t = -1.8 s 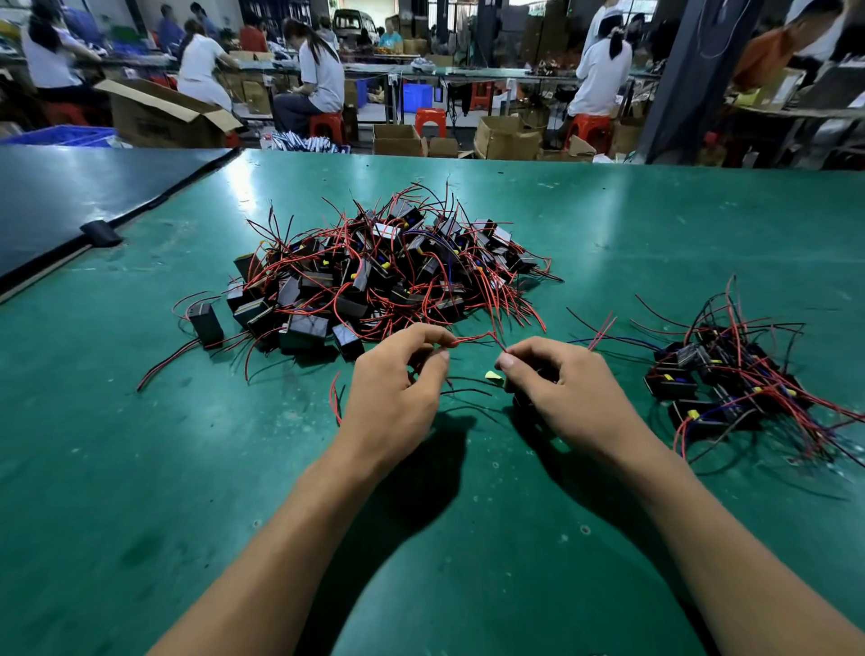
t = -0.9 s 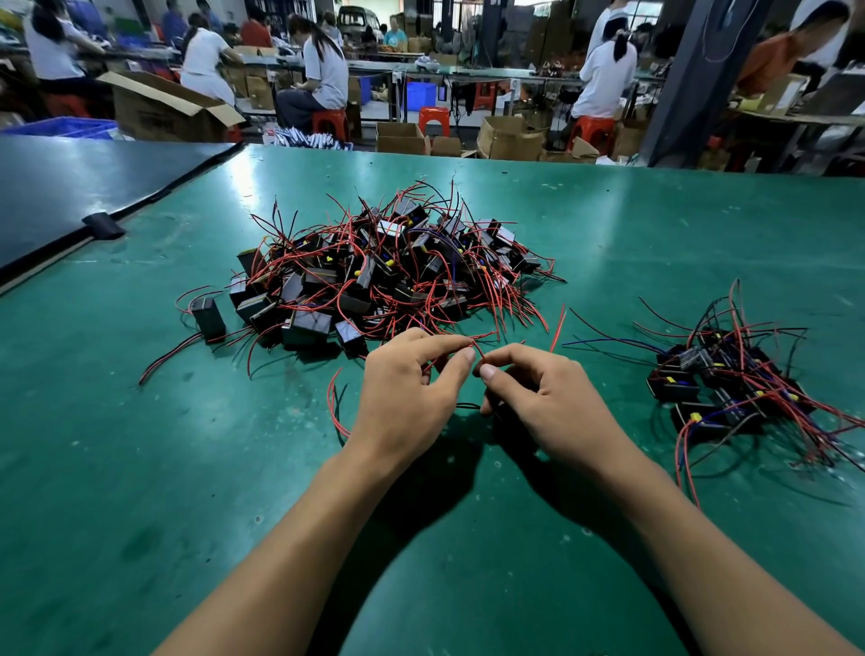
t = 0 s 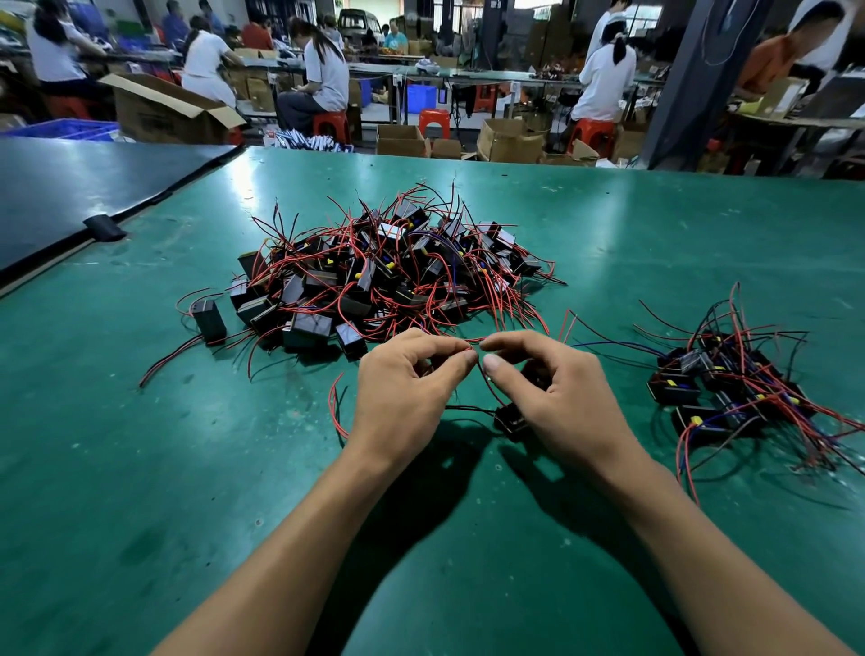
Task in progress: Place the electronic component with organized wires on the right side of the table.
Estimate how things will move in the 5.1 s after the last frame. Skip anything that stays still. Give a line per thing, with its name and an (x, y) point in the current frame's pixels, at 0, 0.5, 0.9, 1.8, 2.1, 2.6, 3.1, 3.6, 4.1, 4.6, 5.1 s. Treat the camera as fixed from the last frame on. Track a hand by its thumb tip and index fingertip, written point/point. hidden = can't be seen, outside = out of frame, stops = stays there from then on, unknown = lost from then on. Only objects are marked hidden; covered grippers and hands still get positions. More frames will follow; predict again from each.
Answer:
black wired component: (512, 419) (519, 423) (526, 425) (531, 427) (530, 430) (533, 433) hidden hidden hidden (533, 442) (538, 434)
left hand: (472, 354)/(475, 348) (479, 371)/(483, 363) (481, 376)/(482, 369) (478, 377)/(477, 373) (477, 382)/(476, 374) (478, 387)/(478, 381) (472, 387)/(474, 383) (476, 386)/(477, 381) (469, 375)/(473, 372) (471, 388)/(476, 387) (482, 383)/(484, 384)
right hand: (486, 358)/(481, 353) (483, 352)/(489, 379) (484, 376)/(482, 364) (494, 374)/(484, 368) (491, 382)/(481, 372) (484, 383)/(480, 378) (487, 384)/(479, 381) (481, 380)/(485, 391) (477, 378)/(483, 379) (487, 380)/(481, 376) (483, 379)/(492, 392)

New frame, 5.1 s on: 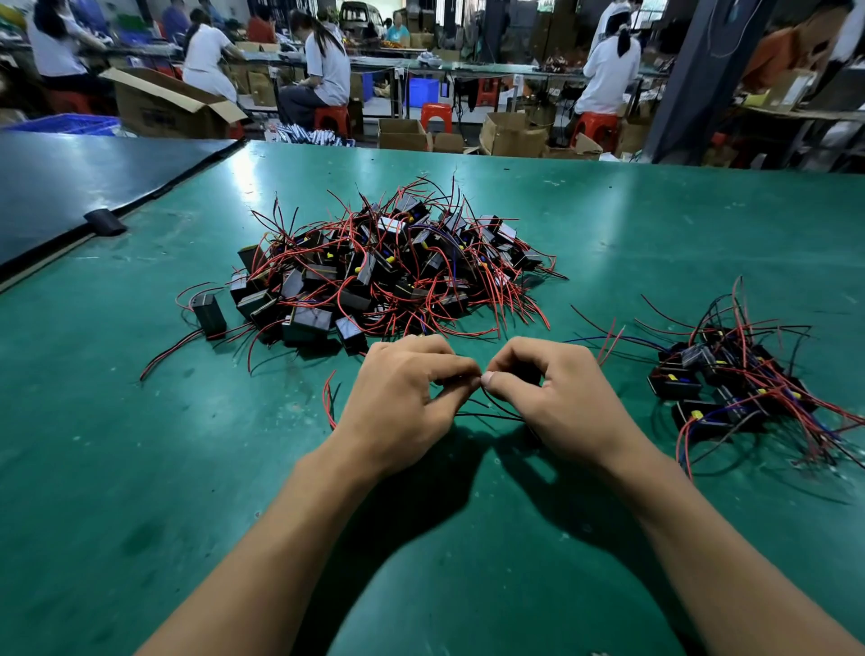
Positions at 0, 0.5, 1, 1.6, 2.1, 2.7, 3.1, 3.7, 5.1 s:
black wired component: (536, 427) (541, 421) (546, 436) (554, 436) (552, 434) (548, 432) (546, 434) (533, 430) (525, 430)
left hand: (481, 376)/(483, 377) (426, 366)/(459, 357) (439, 358)/(450, 389) (462, 390)/(459, 385) (449, 399)/(459, 387) (440, 351)/(443, 330) (471, 386)/(484, 345) (471, 349)/(477, 339) (476, 355)/(479, 350)
right hand: (482, 372)/(491, 385) (512, 352)/(502, 365) (503, 349)/(494, 395) (483, 395)/(503, 394) (476, 427)/(479, 413) (486, 404)/(498, 405) (484, 390)/(500, 398) (499, 357)/(500, 363) (485, 348)/(488, 353)

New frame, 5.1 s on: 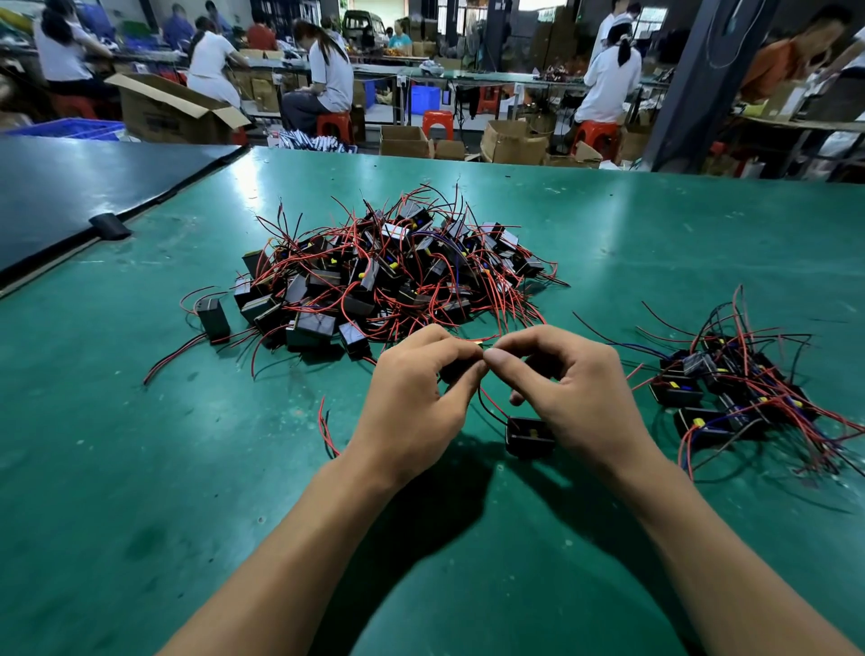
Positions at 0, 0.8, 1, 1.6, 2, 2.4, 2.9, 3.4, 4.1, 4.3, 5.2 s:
left hand: (481, 361)/(484, 356) (482, 373)/(480, 368) (485, 374)/(482, 371) (481, 373)/(482, 367) (477, 372)/(482, 364) (475, 372)/(487, 361) (471, 369)/(477, 365) (466, 366)/(471, 364) (473, 363)/(479, 361) (474, 363)/(479, 360) (482, 384)/(483, 381)
right hand: (489, 354)/(492, 360) (487, 379)/(484, 366) (487, 372)/(495, 381) (496, 370)/(497, 363) (492, 374)/(490, 358) (494, 365)/(489, 356) (488, 373)/(490, 357) (476, 378)/(487, 345) (479, 380)/(488, 345) (484, 375)/(481, 350) (487, 383)/(496, 394)

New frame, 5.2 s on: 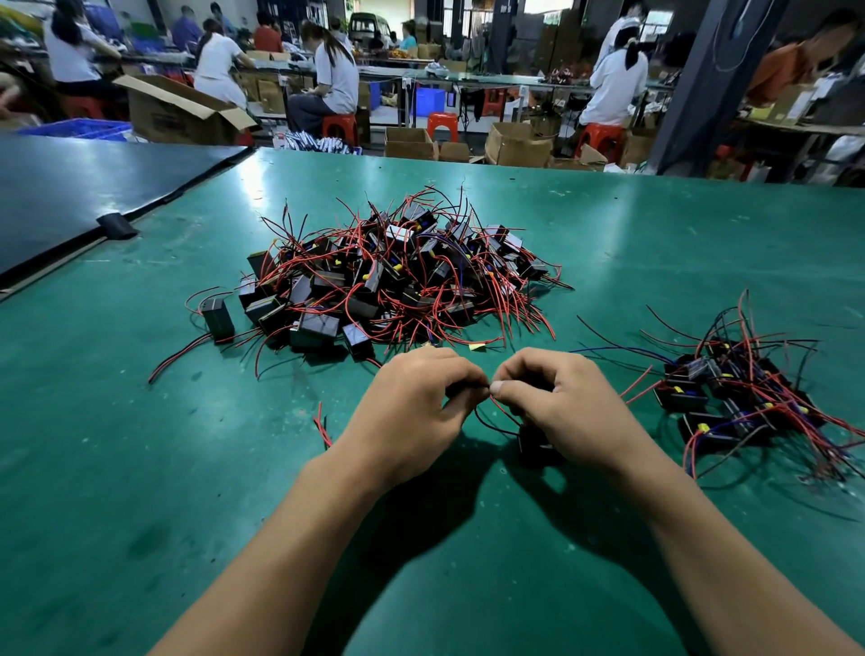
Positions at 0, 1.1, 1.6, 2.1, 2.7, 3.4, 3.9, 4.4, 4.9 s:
black wired component: (539, 445) (540, 446) (541, 448) (540, 449) (544, 450) (545, 449) (574, 454) (605, 441) hidden
black wired component: hidden hidden hidden hidden hidden hidden (446, 442) (482, 417) (561, 395)
left hand: (485, 386)/(486, 383) (478, 382)/(482, 376) (478, 383)/(482, 378) (488, 391)/(487, 389) (485, 386)/(486, 381) (483, 384)/(484, 381) (447, 357)/(437, 336) (427, 367)/(433, 362) (407, 367)/(411, 369)
right hand: (491, 385)/(499, 397) (490, 375)/(495, 367) (490, 382)/(487, 369) (486, 384)/(501, 401) (496, 388)/(488, 378) (485, 387)/(492, 391) (528, 356)/(537, 371) (451, 401)/(452, 380) (600, 374)/(600, 351)

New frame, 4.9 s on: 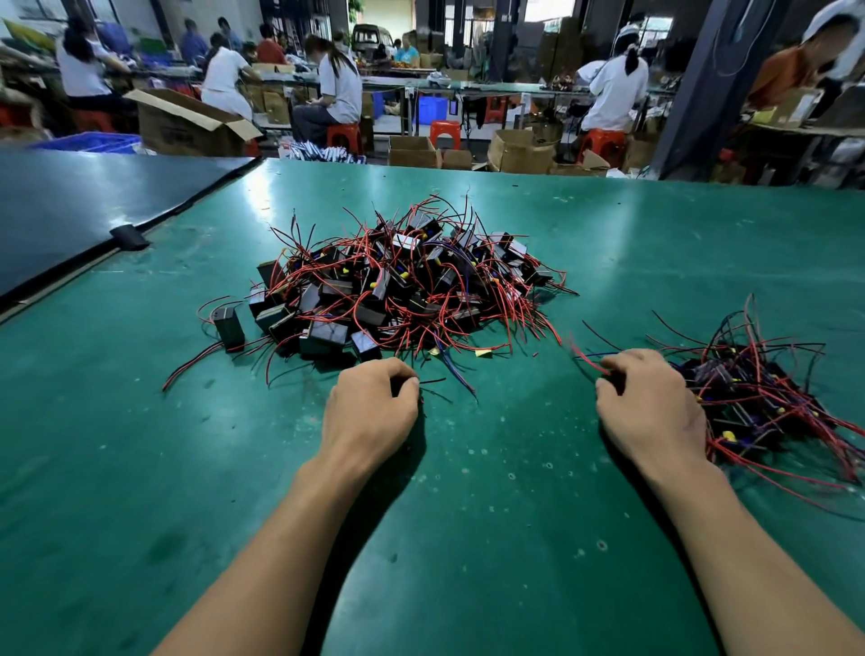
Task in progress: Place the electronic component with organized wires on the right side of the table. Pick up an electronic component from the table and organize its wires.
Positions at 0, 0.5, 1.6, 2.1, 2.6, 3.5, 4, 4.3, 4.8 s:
black wired component: (569, 400) (631, 383) stops
black wired component: hidden hidden (355, 371) (444, 385) (537, 399) (534, 408) stops
black wired component with yellow dot: (366, 346) (366, 346) (340, 348) (346, 339) (334, 346) (480, 373) (550, 363) (572, 327) (490, 374)
black wired component: hidden hidden hidden hidden hidden (374, 386) (354, 411) stops
left hand: (414, 373)/(418, 375) (341, 342)/(333, 348) (353, 348)/(333, 355) (363, 333)/(339, 352) (347, 331)/(326, 332) (494, 369)/(475, 342) (483, 395)/(472, 314) (401, 390)/(415, 365) (478, 358)/(485, 352)
right hand: (606, 379)/(605, 356) (386, 371)/(379, 361) (357, 378)/(368, 372) (424, 408)/(417, 400) (520, 400)/(523, 394) (486, 412)/(485, 355) (546, 337)/(547, 334) (583, 321)/(579, 306) (501, 377)/(499, 347)

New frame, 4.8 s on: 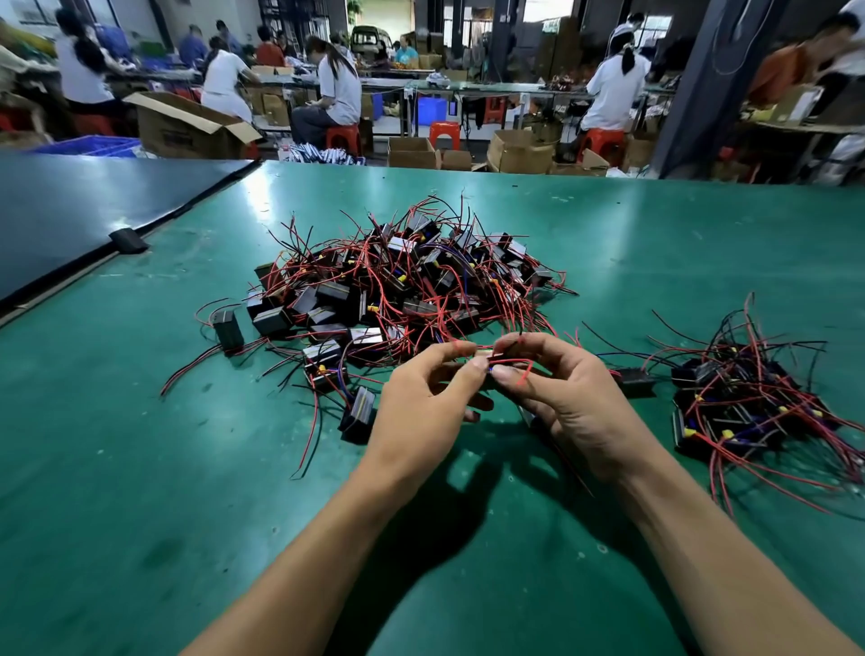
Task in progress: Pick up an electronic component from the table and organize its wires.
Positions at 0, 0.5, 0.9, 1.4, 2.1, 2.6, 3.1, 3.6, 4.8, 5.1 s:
black wired component: (534, 410) (534, 410) (534, 410) (534, 410) (534, 410) (534, 410) (534, 407) (534, 404) (555, 396) hidden
black wired component with yellow dot: (489, 376) (482, 403) (486, 398) (475, 396) (463, 372) (493, 369) (477, 418) (460, 424) (431, 401) (435, 403)
left hand: (478, 359)/(485, 353) (487, 396)/(486, 385) (475, 379)/(474, 374) (467, 370)/(463, 368) (429, 336)/(424, 347) (415, 339)/(428, 377) (510, 422)/(498, 387) (496, 420)/(475, 407) (459, 395)/(450, 391) (458, 403)/(454, 375)
right hand: (501, 378)/(499, 348) (486, 384)/(481, 376) (495, 381)/(490, 372) (469, 367)/(468, 373) (485, 371)/(483, 364) (511, 361)/(512, 355) (491, 409)/(498, 393) (511, 407)/(522, 378) (592, 353)/(630, 333) (491, 413)/(479, 397)

